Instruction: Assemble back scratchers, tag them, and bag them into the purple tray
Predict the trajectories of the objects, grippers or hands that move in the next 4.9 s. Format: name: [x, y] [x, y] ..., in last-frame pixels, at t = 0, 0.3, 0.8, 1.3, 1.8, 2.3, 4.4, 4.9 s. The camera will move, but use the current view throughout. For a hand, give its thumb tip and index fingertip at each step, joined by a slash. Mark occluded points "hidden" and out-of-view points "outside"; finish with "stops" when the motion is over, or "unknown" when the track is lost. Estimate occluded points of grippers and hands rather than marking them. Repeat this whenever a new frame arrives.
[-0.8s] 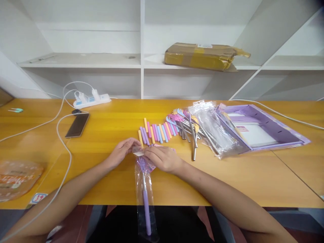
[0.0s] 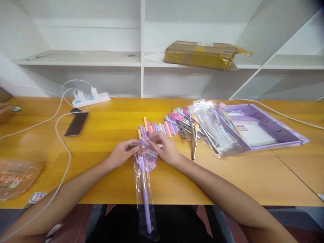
purple back scratcher in clear bag: [145, 191] [146, 190] [146, 190] [145, 190] [146, 189] [148, 190] [237, 114] [237, 114]
pink paper tag: [145, 142] [145, 142] [145, 146] [143, 146] [143, 145] [143, 149] hidden hidden
left hand: [141, 148]/[144, 145] [141, 148]/[144, 145] [141, 149]/[144, 144] [140, 148]/[141, 139] [141, 151]/[145, 143] [142, 153]/[140, 143] [136, 142]/[138, 142] [139, 145]/[145, 141]
right hand: [149, 142]/[150, 139] [149, 141]/[150, 139] [148, 145]/[144, 143] [149, 143]/[142, 143] [151, 143]/[143, 139] [152, 152]/[145, 154] [228, 122]/[228, 125] [239, 126]/[237, 123]

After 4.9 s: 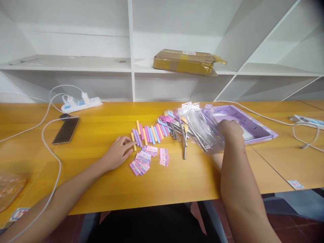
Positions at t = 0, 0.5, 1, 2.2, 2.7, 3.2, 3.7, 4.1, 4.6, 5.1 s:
yellow handle grip: [134, 141] [124, 144] [128, 143] [130, 148] [130, 148] [130, 148] [129, 149] [130, 150] [130, 151] [132, 152]
telescopic metal rod with yellow claw: [185, 140] [186, 140] [189, 131] [152, 133] [156, 135] [155, 136] [155, 136] [154, 136] stops
left hand: [132, 149]/[138, 145] [123, 147]/[124, 140] [128, 146]/[128, 150] [130, 151]/[133, 149] [129, 151]/[134, 147] [130, 151]/[134, 148] [130, 152]/[135, 148] [130, 152]/[135, 149] [131, 153]/[136, 151] [135, 154]/[134, 161]
right hand: [222, 126]/[221, 124] [183, 127]/[190, 131] [192, 115]/[198, 119] [170, 122]/[172, 129] [172, 124]/[173, 133] [171, 127]/[171, 135] [169, 127]/[170, 135] [169, 127]/[170, 135] [167, 130]/[167, 137] [162, 130]/[163, 141]

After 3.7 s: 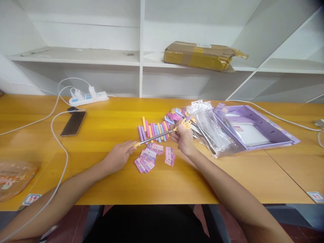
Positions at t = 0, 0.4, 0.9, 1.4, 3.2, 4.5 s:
yellow handle grip: [136, 145] [136, 146] [137, 147] [139, 149] [133, 144] [102, 146]
telescopic metal rod with yellow claw: [165, 134] [164, 134] [164, 135] [164, 135] [147, 138] [168, 149]
left hand: [135, 148]/[140, 144] [135, 148]/[140, 145] [136, 149]/[141, 147] [141, 151]/[139, 157] [136, 146]/[138, 145] [104, 147]/[101, 149]
right hand: [179, 125]/[178, 133] [179, 125]/[178, 134] [176, 128]/[175, 136] [171, 128]/[171, 139] [162, 123]/[153, 134] [229, 150]/[236, 157]

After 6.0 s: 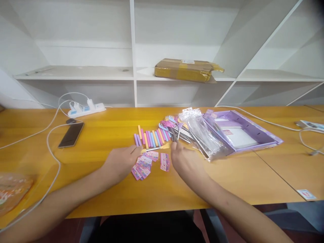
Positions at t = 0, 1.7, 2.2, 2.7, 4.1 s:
yellow handle grip: [142, 151] [89, 156] [102, 163] [104, 151] [128, 152]
telescopic metal rod with yellow claw: [159, 148] [172, 150] [178, 153] [178, 136] [149, 151]
left hand: [135, 156]/[136, 153] [87, 151]/[83, 157] [100, 165]/[95, 168] [103, 154]/[104, 151] [126, 153]/[122, 157]
right hand: [188, 147]/[184, 148] [254, 143]/[251, 151] [252, 148]/[251, 154] [231, 130]/[245, 126] [169, 147]/[172, 153]

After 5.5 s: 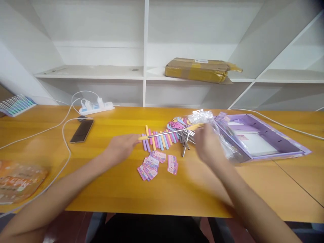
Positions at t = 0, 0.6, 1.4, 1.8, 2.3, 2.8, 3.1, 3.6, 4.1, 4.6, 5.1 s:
yellow handle grip: [141, 138] [140, 147] [143, 149] [143, 149] [150, 154] [154, 158] [169, 152] [165, 162] [162, 158] [160, 155] [158, 152]
telescopic metal rod with yellow claw: [173, 132] [156, 140] [157, 142] [157, 142] [163, 144] [171, 142] [166, 133] [156, 147] [153, 146] [151, 150] [139, 141]
clear plastic bag: hidden [208, 127] [216, 114] [211, 132] [163, 164] [151, 174] [124, 137] [133, 146] [100, 141] [112, 134] [113, 126]
left hand: [136, 141]/[136, 140] [141, 149]/[139, 151] [143, 150]/[144, 148] [142, 150]/[144, 147] [154, 165]/[155, 166] [156, 174]/[155, 178] [133, 140]/[134, 146] [149, 159]/[147, 158] [130, 141]/[127, 142] [140, 146]/[141, 147] [129, 137]/[132, 138]

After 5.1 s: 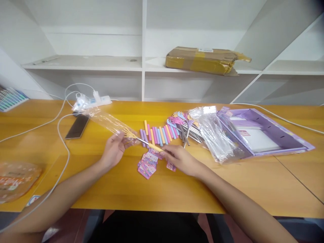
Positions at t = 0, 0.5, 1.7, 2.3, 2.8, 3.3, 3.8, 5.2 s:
yellow handle grip: [156, 148] [149, 153] [138, 149] [143, 156] [145, 159] [150, 176] [143, 215] [140, 217]
telescopic metal rod with yellow claw: [137, 138] [130, 140] [124, 132] [128, 136] [131, 138] [150, 142] [148, 177] [145, 176]
clear plastic bag: [109, 122] [114, 130] [130, 141] [130, 141] [133, 143] [150, 152] [145, 194] [143, 193]
pink paper tag: [158, 152] [158, 152] [158, 152] [158, 152] [158, 152] [158, 152] [158, 152] [152, 149]
left hand: [126, 133]/[130, 134] [135, 142]/[138, 144] [141, 148]/[143, 149] [152, 172]/[152, 166] [153, 172]/[153, 168] [151, 187]/[153, 186] [147, 161]/[149, 149] [145, 144]/[147, 148]
right hand: [160, 153]/[163, 160] [154, 159]/[154, 165] [155, 171]/[153, 166] [152, 166]/[152, 163] [151, 168]/[148, 154] [161, 156]/[152, 155] [147, 179]/[146, 182] [158, 150]/[158, 153]

